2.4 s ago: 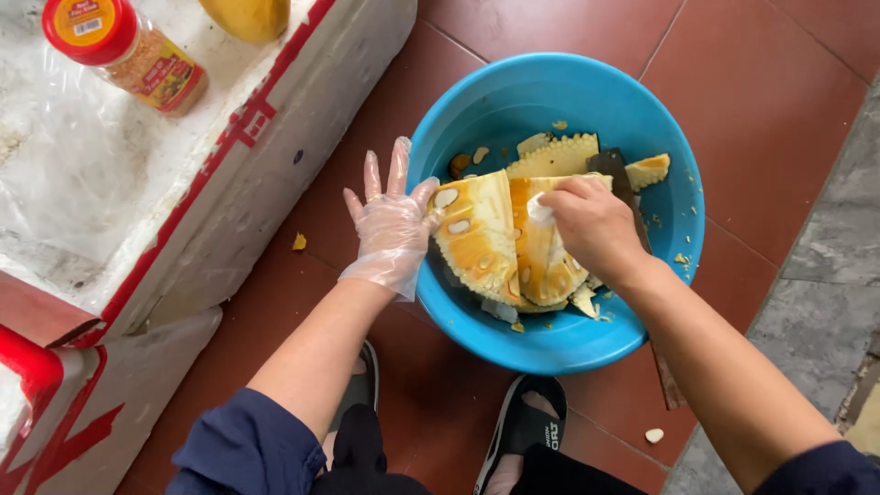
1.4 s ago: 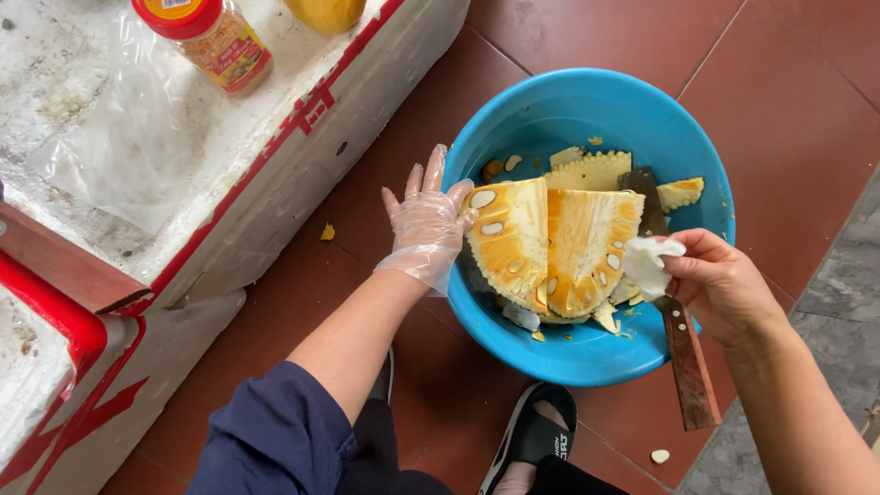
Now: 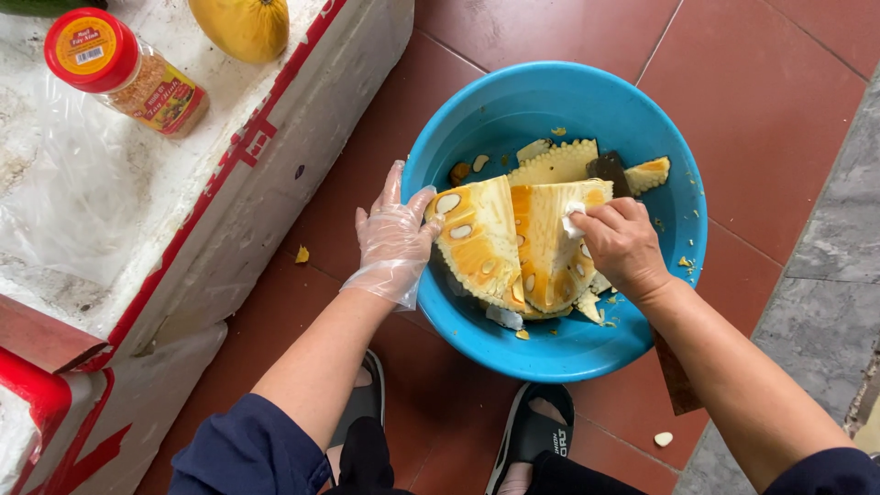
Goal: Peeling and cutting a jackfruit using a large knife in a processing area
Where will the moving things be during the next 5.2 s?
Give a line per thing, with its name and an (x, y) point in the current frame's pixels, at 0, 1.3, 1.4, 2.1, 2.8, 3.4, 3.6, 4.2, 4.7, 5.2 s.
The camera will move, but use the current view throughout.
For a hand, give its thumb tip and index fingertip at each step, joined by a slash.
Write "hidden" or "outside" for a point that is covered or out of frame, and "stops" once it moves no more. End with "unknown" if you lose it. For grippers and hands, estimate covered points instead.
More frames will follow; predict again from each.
crumpled white tissue: (573, 220) (530, 215) (528, 230) (554, 245) (530, 290) (517, 284) (566, 259) (552, 141) (509, 147) (509, 147)
right hand: (583, 222)/(572, 217) (543, 213)/(537, 222) (542, 230)/(540, 237) (572, 246)/(559, 246) (541, 286)/(532, 299) (522, 287)/(520, 278) (578, 268)/(571, 250) (559, 148)/(565, 134) (570, 120)/(562, 86) (663, 132)/(664, 90)

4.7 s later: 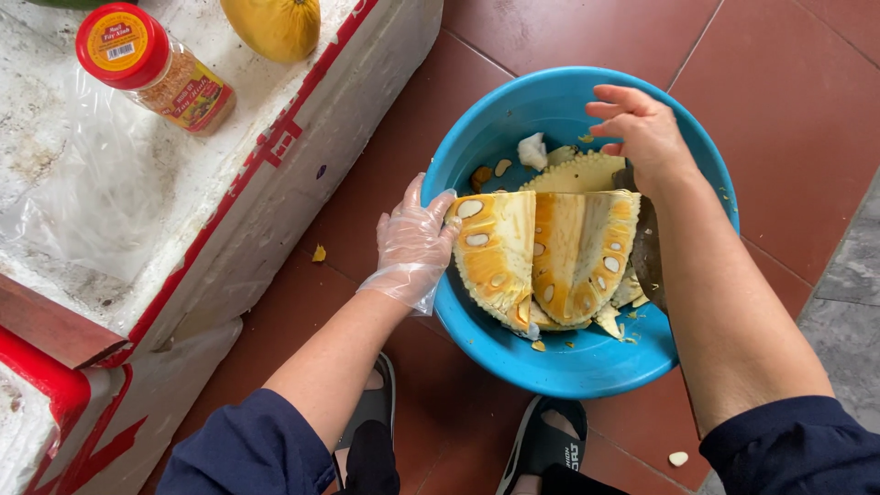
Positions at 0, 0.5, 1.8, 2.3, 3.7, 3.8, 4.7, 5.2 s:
large knife with wooden handle: (655, 275) (655, 275) (739, 308) (714, 227) (675, 237) (684, 236) (731, 264) (718, 201)
smaller jackfruit wedge: (496, 253) (496, 253) (496, 253) (496, 253) (496, 253) (496, 253) (509, 273) (549, 264)
left hand: (457, 221)/(456, 199) (456, 222)/(453, 198) (458, 214)/(440, 166) (457, 218)/(437, 165) (467, 212)/(435, 156) (484, 202)/(475, 145) (528, 209)/(523, 211) (580, 195)/(559, 185)
right hand: (599, 127)/(593, 92) (702, 145)/(705, 100) (728, 365)/(720, 311) (619, 270)/(669, 203) (625, 259)/(638, 221) (639, 281)/(656, 250) (703, 290)/(714, 261) (610, 309)/(630, 282)

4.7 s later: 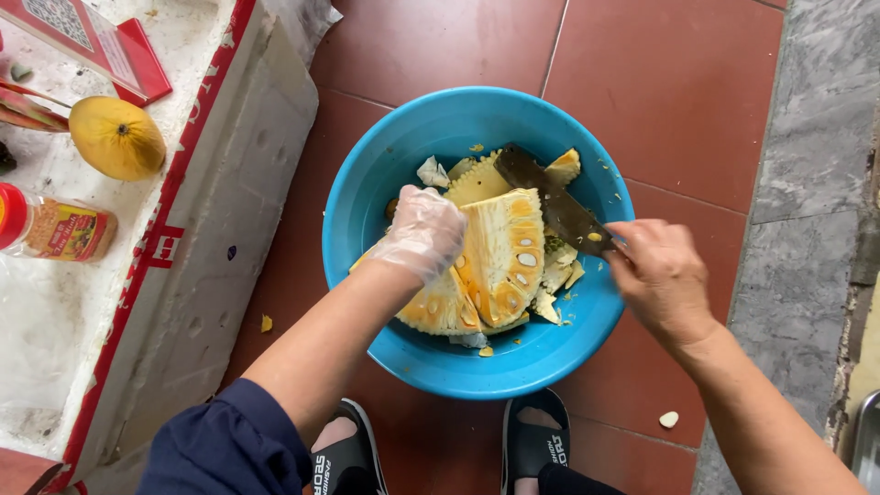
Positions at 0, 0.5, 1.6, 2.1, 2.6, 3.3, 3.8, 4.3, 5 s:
large knife with wooden handle: (588, 234) (561, 181) (561, 181) (561, 181) (561, 181) (561, 181) (598, 283) (607, 278) (553, 339)
larger jackfruit wedge: (503, 254) (499, 254) (533, 250) (756, 228) outside outside hidden hidden hidden
smaller jackfruit wedge: (432, 292) (451, 276) (451, 276) (451, 276) (451, 276) (451, 276) (451, 276) (450, 270) (458, 267)
left hand: (440, 226)/(440, 228) (484, 199)/(468, 194) (543, 165)/(492, 198) outside/(772, 210) outside outside (513, 220)/(498, 184) (431, 258)/(376, 234) (450, 268)/(411, 222)
right hand: (613, 256)/(610, 227) (536, 297)/(558, 265) (564, 250)/(567, 241) (763, 282)/(739, 274) outside outside (599, 299)/(608, 243) (605, 318)/(614, 268) (562, 362)/(557, 285)

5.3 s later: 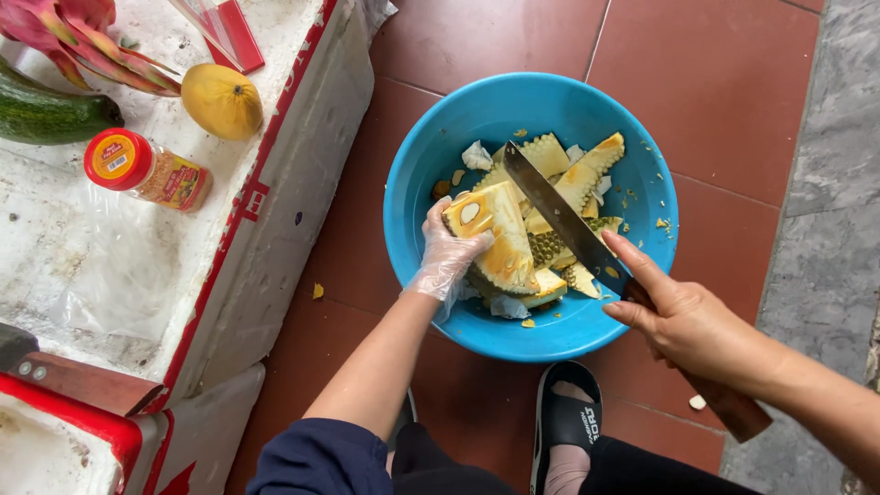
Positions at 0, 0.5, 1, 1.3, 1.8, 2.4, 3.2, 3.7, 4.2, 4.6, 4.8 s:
large knife with wooden handle: (612, 272) (538, 277) (540, 269) (555, 270) (564, 239) (582, 254) (609, 283) (592, 280) (626, 306) (616, 289) (602, 296)
smaller jackfruit wedge: (494, 237) (489, 241) (487, 239) (491, 239) (505, 229) (515, 228) (516, 232) (517, 225) (518, 224) (501, 230) (490, 197)
left hand: (489, 240)/(451, 202) (494, 241)/(448, 197) (489, 242)/(448, 203) (492, 237)/(453, 198) (503, 231)/(469, 191) (507, 226)/(478, 184) (508, 221)/(485, 185) (510, 217)/(488, 181) (507, 216)/(488, 178) (496, 238)/(465, 188) (483, 228)/(438, 170)
right hand: (606, 313)/(602, 233) (539, 319)/(536, 247) (538, 315)/(529, 246) (547, 317)/(535, 248) (551, 291)/(539, 227) (567, 311)/(555, 249) (601, 342)/(580, 277) (603, 350)/(572, 282) (639, 377)/(602, 305) (590, 328)/(587, 259) (580, 341)/(578, 264)

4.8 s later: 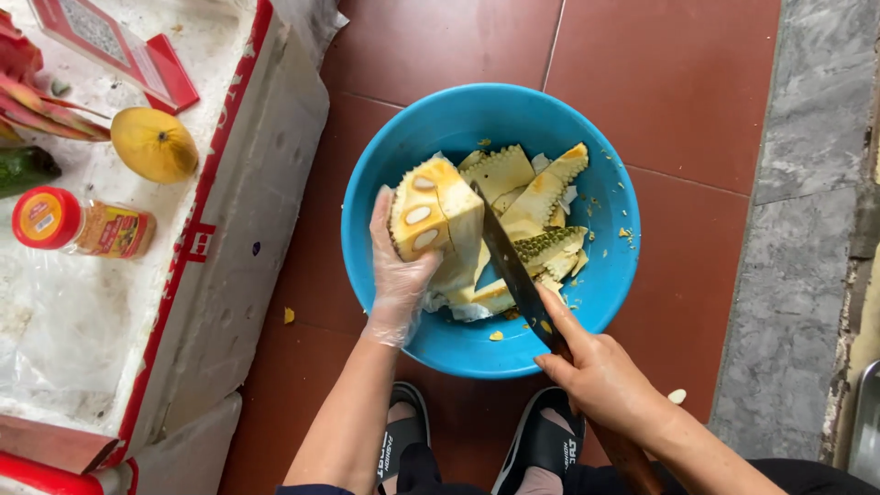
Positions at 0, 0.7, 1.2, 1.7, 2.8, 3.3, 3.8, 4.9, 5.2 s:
large knife with wooden handle: (546, 327) (567, 327) (535, 317) (549, 301) (511, 350) (490, 342) (488, 321) (591, 376) (545, 340)
smaller jackfruit wedge: (440, 223) (445, 271) (461, 247) (457, 250) (457, 281) (461, 283) (467, 284) (489, 259) (459, 261)
left hand: (440, 251)/(388, 197) (416, 227)/(404, 235) (437, 259)/(406, 226) (466, 243)/(429, 214) (439, 245)/(424, 240) (442, 245)/(422, 235) (450, 241)/(423, 219) (493, 207)/(447, 154) (471, 269)/(413, 217)
right hand: (543, 361)/(537, 281) (555, 354)/(561, 283) (518, 341)/(532, 279) (535, 325)/(535, 260) (509, 388)/(518, 313) (488, 394)/(493, 319) (493, 366)/(487, 296) (587, 406)/(581, 319) (543, 366)/(540, 294)

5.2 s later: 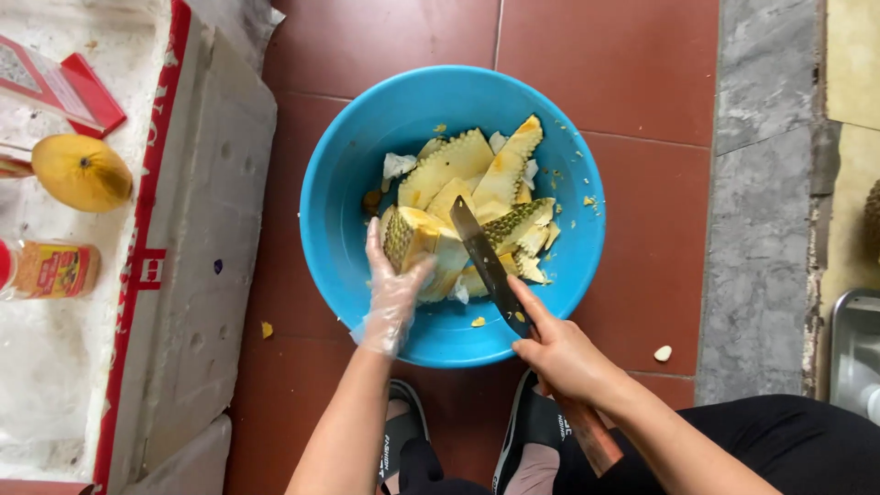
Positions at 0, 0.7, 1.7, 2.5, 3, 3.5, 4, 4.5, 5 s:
large knife with wooden handle: (520, 319) (529, 307) (492, 321) (469, 316) (470, 313) (530, 317) (567, 381) (598, 339) (619, 364)
smaller jackfruit wedge: (425, 250) (433, 234) (427, 235) (422, 240) (427, 239) (450, 224) stops
crumpled white tissue: (465, 287) (465, 287) (465, 287) (465, 287) (465, 287) (465, 287) (465, 287) (525, 227) (516, 248)
left hand: (438, 258)/(374, 212) (405, 225)/(383, 210) (394, 224)/(382, 211) (403, 228)/(377, 218) (404, 238)/(377, 226) (442, 223)/(409, 199) stops
right hand: (520, 345)/(510, 273) (527, 337)/(517, 269) (496, 346)/(481, 281) (481, 356)/(459, 294) (501, 363)/(465, 302) (528, 342)/(519, 279) (573, 412)/(567, 341) (591, 360)/(598, 291) (628, 392)/(617, 325)

